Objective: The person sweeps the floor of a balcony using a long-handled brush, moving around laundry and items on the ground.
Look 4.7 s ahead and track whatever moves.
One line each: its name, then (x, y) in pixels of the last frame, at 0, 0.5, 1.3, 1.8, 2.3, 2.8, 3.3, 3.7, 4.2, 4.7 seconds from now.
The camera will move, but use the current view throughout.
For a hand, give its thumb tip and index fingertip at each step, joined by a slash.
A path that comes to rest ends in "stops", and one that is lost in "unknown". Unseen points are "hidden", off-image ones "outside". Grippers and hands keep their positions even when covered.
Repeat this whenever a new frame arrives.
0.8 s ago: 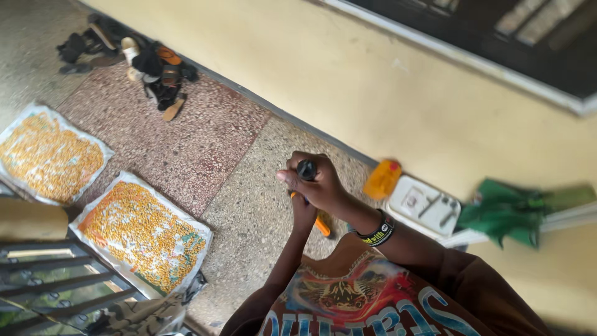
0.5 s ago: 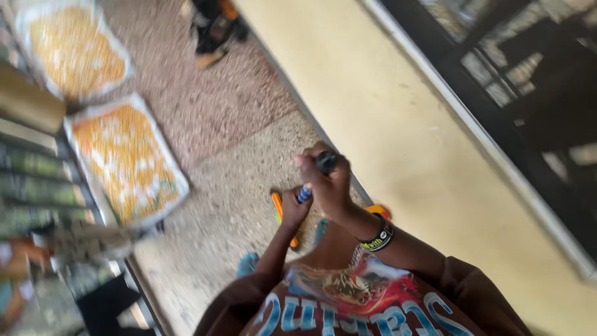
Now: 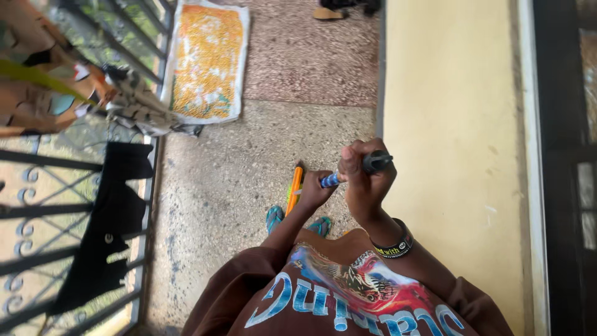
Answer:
blue-handled brush with orange head: (328, 181) (299, 191) (201, 233) (197, 258) (135, 281) (187, 265) (202, 226) (228, 190) (221, 162) (186, 161)
left hand: (336, 183)/(329, 185) (316, 188)/(309, 189) (223, 222)/(221, 225) (230, 243)/(226, 249) (171, 258)/(167, 264) (222, 250)/(219, 250) (224, 216)/(222, 217) (250, 186)/(248, 188) (242, 159)/(241, 161) (210, 157)/(209, 160)
right hand: (346, 151)/(353, 157) (322, 159)/(338, 165) (231, 220)/(245, 219) (189, 254)/(203, 247) (132, 301)/(144, 298) (163, 257)/(179, 253) (240, 181)/(244, 188) (226, 151)/(239, 151) (258, 107)/(267, 114) (212, 122)/(221, 124)

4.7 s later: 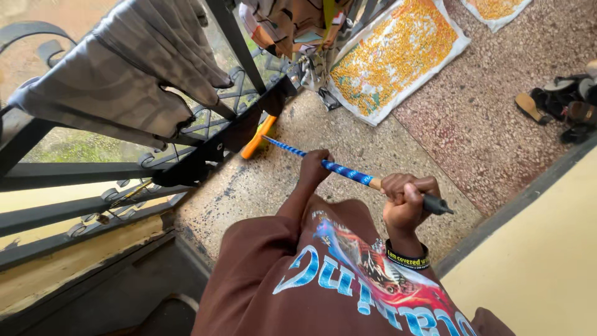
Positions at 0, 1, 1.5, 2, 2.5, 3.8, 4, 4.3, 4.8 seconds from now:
blue-handled brush with orange head: (334, 167) (302, 228) (188, 255) (231, 260) (346, 297) (353, 229) (402, 271) (449, 285) (362, 197)
left hand: (339, 164)/(335, 164) (310, 212)/(304, 218) (213, 231)/(210, 234) (249, 240)/(247, 240) (348, 281)/(341, 273) (349, 214)/(337, 209) (388, 258)/(385, 254) (426, 275)/(422, 268) (354, 187)/(347, 183)
right hand: (417, 187)/(419, 191) (388, 260)/(384, 259) (183, 315)/(203, 310) (241, 318)/(248, 321) outside (442, 294)/(438, 296) outside outside (442, 246)/(439, 251)

